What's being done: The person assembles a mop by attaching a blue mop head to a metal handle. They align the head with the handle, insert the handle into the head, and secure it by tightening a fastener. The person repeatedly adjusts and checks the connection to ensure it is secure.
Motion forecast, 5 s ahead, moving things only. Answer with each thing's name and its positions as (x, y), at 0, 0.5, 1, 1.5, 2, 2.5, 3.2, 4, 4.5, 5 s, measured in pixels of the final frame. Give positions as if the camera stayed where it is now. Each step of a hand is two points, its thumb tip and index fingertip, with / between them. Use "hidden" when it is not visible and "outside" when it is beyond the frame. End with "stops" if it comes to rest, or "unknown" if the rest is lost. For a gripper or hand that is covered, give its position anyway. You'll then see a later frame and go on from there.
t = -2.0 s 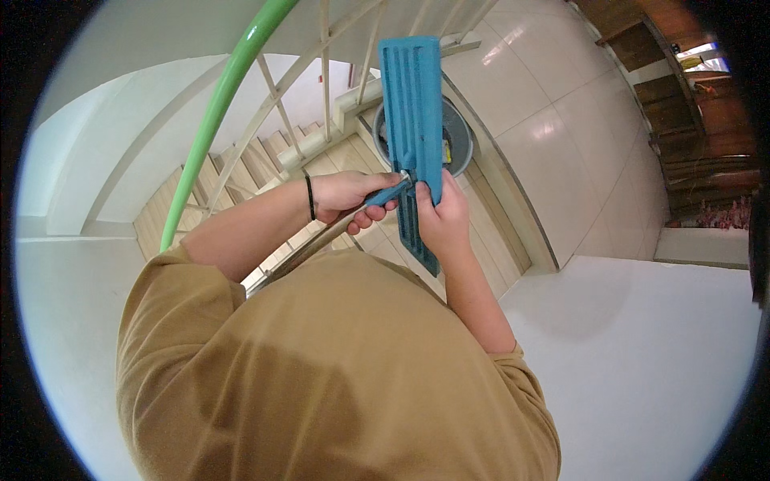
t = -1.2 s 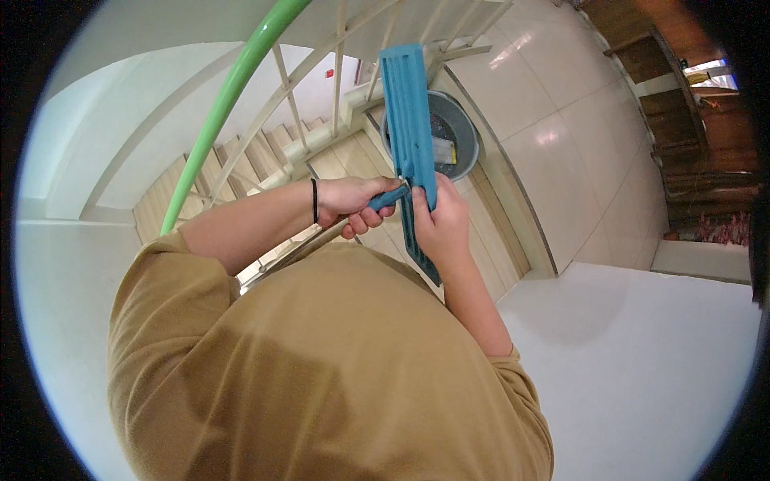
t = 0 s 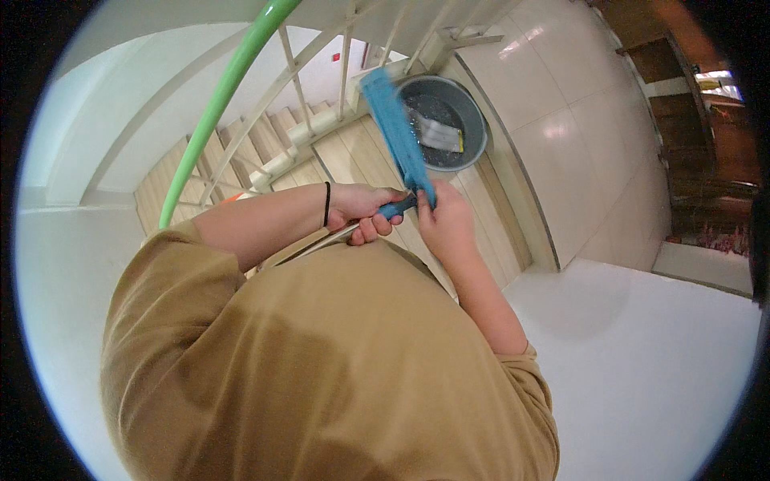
blue flat mop head: (414, 176) (447, 167) (489, 166) (510, 181) (506, 195) (505, 202) (467, 134) (440, 143) (435, 152) (433, 157)
metal mop handle with blue tip: (325, 242) (332, 229) (314, 175) (403, 179) (398, 216) (410, 231) stops
left hand: (405, 195)/(393, 221) (417, 180)/(402, 207) (375, 37)/(375, 91) (418, 85)/(421, 124) (418, 134)/(421, 165) (436, 172)/(445, 197) (461, 79)/(447, 69) (413, 69)/(394, 84) (445, 88)/(420, 90) (466, 108)/(435, 97)
right hand: (420, 195)/(422, 180) (455, 179)/(457, 166) (504, 171)/(502, 160) (528, 189)/(525, 182) (521, 199)/(519, 191) (526, 198)/(522, 192) (487, 144)/(491, 136) (513, 179)/(499, 186) (490, 189)/(474, 195) (478, 196)/(462, 203)

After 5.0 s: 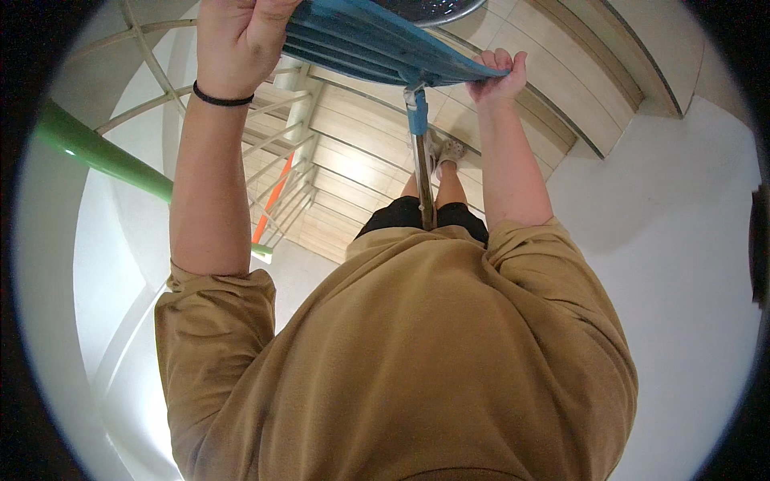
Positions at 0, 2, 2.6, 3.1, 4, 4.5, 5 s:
blue flat mop head: (391, 52) (369, 131) (382, 124) (370, 125) (384, 118) (391, 101) (400, 75)
left hand: outside/(271, 5) (287, 284)/(254, 221) (350, 269)/(293, 219) (308, 241)/(320, 217) (330, 231)/(343, 218) (351, 224)/(357, 183) (362, 194)/(376, 156)
right hand: (524, 51)/(503, 71) outside/(468, 21) outside/(468, 14) outside/(441, 5) outside outside outside

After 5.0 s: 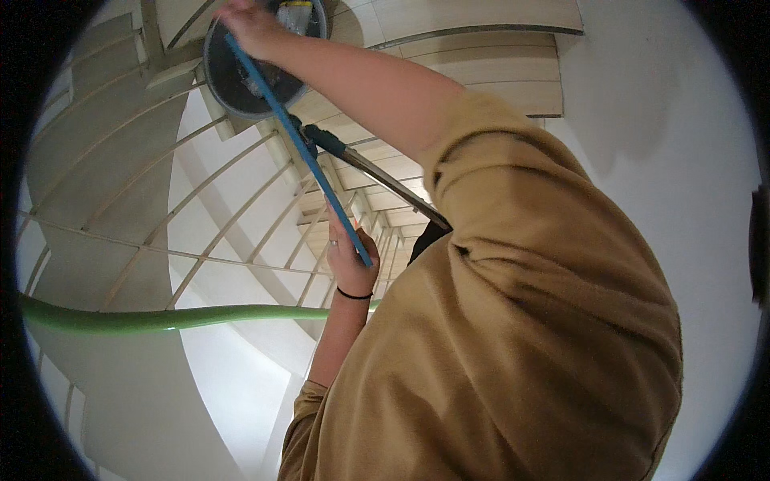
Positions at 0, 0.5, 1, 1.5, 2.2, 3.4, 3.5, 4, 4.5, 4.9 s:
blue flat mop head: (297, 139) (291, 141) (281, 147) (279, 195) (286, 204) (263, 214) (264, 209) (262, 210) (254, 229) (250, 238)
metal mop handle with blue tip: (387, 182) (393, 185) (389, 186) (379, 216) (399, 228) (381, 232) (388, 230) (391, 236) (304, 232) (287, 236)
left hand: (357, 238)/(333, 209) (356, 220)/(352, 215) (368, 223)/(364, 223) (375, 259)/(374, 267) (362, 275)/(358, 273) (320, 276)/(334, 282) (316, 274)/(333, 280) (332, 287)/(338, 275) (306, 301)/(317, 274) (268, 304)/(280, 252)
right hand: (218, 21)/(225, 39) (300, 97)/(298, 101) (286, 116)/(277, 112) (285, 185)/(262, 149) (298, 217)/(296, 200) (283, 227)/(286, 221) (284, 224)/(291, 222) (280, 220)/(279, 223) (277, 233)/(278, 235) (276, 239)/(277, 239)

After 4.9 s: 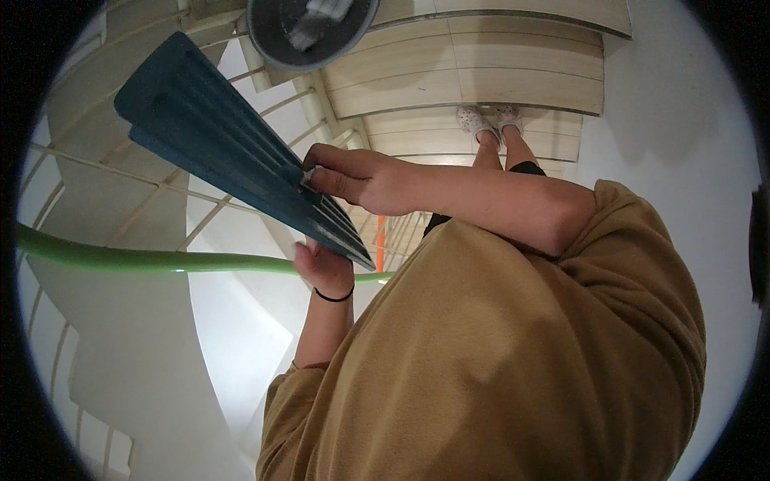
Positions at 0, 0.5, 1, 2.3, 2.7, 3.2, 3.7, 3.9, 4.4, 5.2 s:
blue flat mop head: (277, 177) (274, 169) (275, 161) (268, 168) (270, 162) (270, 154) (268, 155) (269, 153) (271, 157) (275, 146)
metal mop handle with blue tip: (318, 179) (317, 170) (317, 163) (331, 174) (326, 166) (323, 158) (320, 158) (321, 156) (319, 156) (320, 145)
left hand: (284, 247)/(306, 197) (312, 235)/(299, 156) (298, 221)/(303, 161) (337, 220)/(291, 155) (334, 203)/(289, 139) (325, 193)/(288, 129) (328, 197)/(287, 128) (327, 196)/(286, 128) (332, 196)/(287, 125) (334, 183)/(291, 112)
right hand: (308, 177)/(307, 180) (307, 166)/(310, 172) (310, 160)/(308, 160) (328, 186)/(338, 171) (324, 176)/(336, 164) (321, 171)/(332, 156) (320, 166)/(335, 158) (320, 163)/(334, 159) (319, 162)/(332, 162) (323, 146)/(323, 148)

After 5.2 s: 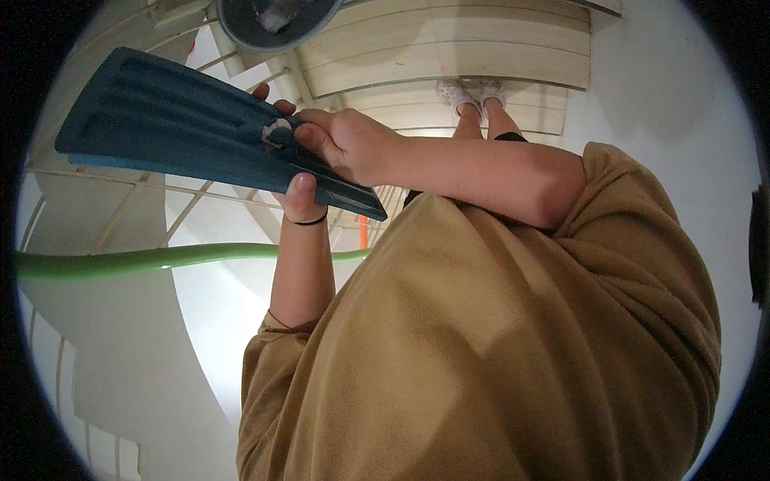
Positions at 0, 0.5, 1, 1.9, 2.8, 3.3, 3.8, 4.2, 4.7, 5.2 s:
blue flat mop head: (243, 139) (243, 132) (246, 125) (241, 142) (239, 155) (240, 160) (243, 146) (241, 152) (243, 162) (253, 163)
metal mop handle with blue tip: (291, 132) (294, 123) (298, 117) (301, 130) (297, 141) (297, 144) (300, 134) (294, 140) (300, 148) (309, 144)
left hand: (305, 176)/(259, 100) (306, 170)/(266, 88) (307, 160)/(265, 82) (316, 174)/(258, 98) (317, 185)/(254, 112) (291, 208)/(261, 108) (319, 175)/(260, 106) (309, 187)/(261, 104) (297, 213)/(256, 110) (298, 215)/(261, 109)
right hand: (294, 134)/(295, 134) (296, 125)/(292, 121) (295, 119)/(301, 119) (298, 132)/(302, 131) (294, 149)/(298, 140) (291, 149)/(298, 142) (299, 143)/(305, 136) (293, 147)/(299, 140) (295, 152)/(293, 141) (302, 148)/(300, 141)

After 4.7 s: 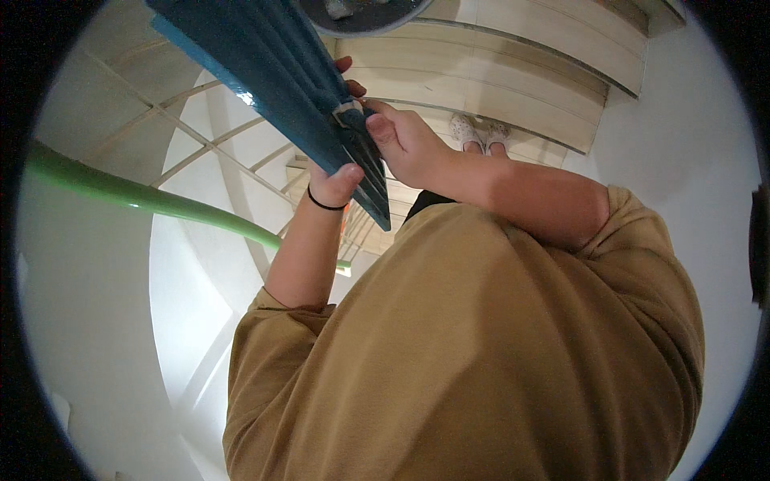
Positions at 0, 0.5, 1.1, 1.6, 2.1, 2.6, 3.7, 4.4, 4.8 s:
blue flat mop head: (313, 106) (323, 110) (312, 117) (315, 111) (304, 114) (308, 109) (327, 115) (369, 110) (364, 86)
metal mop handle with blue tip: (360, 119) (369, 118) (369, 129) (361, 123) (353, 127) (355, 126) (364, 136) (443, 201) (410, 154)
left hand: (361, 168)/(336, 68) (359, 171)/(341, 69) (376, 181)/(343, 80) (382, 164)/(329, 85) (357, 177)/(322, 78) (365, 177)/(326, 78) (362, 195)/(344, 77) (324, 182)/(374, 77) (352, 127)/(399, 58)
right hand: (362, 118)/(350, 113) (370, 117)/(354, 116) (371, 128)/(354, 126) (359, 134)/(364, 131) (355, 130)/(345, 125) (357, 127)/(348, 126) (368, 138)/(369, 144) (337, 141)/(338, 135) (407, 165)/(406, 131)

